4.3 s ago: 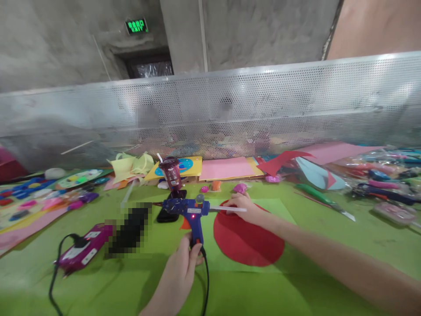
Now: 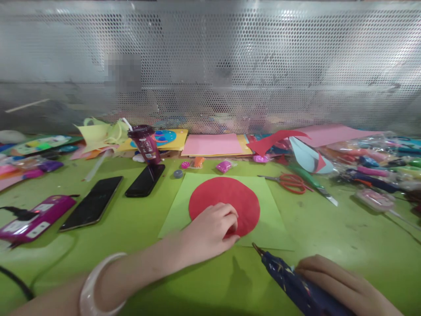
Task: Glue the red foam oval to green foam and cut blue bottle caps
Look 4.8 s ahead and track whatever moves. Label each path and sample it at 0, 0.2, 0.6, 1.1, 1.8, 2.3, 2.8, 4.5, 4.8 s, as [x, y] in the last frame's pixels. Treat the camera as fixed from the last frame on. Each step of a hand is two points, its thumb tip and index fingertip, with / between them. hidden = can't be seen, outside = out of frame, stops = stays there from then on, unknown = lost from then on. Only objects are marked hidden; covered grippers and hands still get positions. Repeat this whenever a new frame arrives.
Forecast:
blue hot glue gun: hidden hidden [281, 272] [271, 267] [273, 263] [281, 262] [291, 259] hidden [340, 233]
left hand: [237, 234]/[234, 234] [233, 231]/[233, 236] [234, 229]/[233, 233] [235, 228]/[234, 232] [234, 227]/[233, 232] [234, 226]/[233, 232] [233, 226]/[233, 232] [238, 231]/[246, 233] [239, 233]/[244, 235]

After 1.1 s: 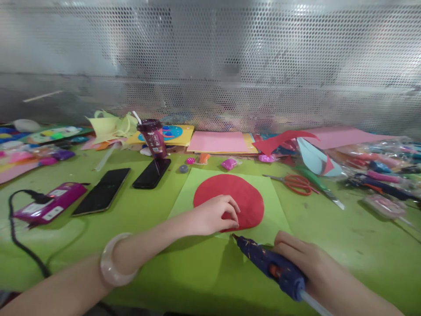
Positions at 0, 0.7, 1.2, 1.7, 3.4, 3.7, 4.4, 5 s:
blue hot glue gun: [274, 265] [276, 261] [283, 261] [294, 259] hidden [347, 237] [355, 226] [242, 172]
left hand: [238, 224]/[238, 228] [238, 224]/[236, 228] [237, 223]/[237, 229] [237, 223]/[236, 228] [242, 228]/[249, 231] [242, 230]/[248, 232] [249, 228]/[248, 231] [252, 207]/[250, 201]
right hand: [278, 260]/[277, 269] [284, 258]/[282, 268] [290, 258]/[287, 265] [303, 258]/[293, 261] unknown

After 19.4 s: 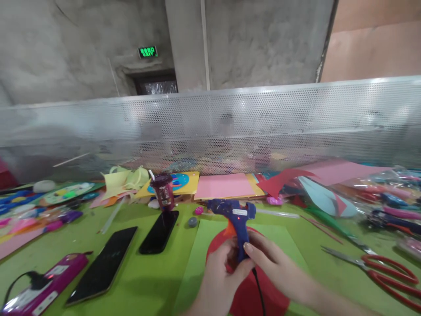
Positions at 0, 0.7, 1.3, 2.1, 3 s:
blue hot glue gun: [237, 214] [238, 209] [238, 206] [246, 218] [236, 225]
left hand: [253, 255]/[251, 245] [240, 251]/[233, 249] [217, 230]/[216, 229] [220, 242]/[224, 240] [215, 246]/[226, 247]
right hand: [244, 242]/[235, 238] [249, 266]/[243, 269] [248, 285]/[234, 279] unknown

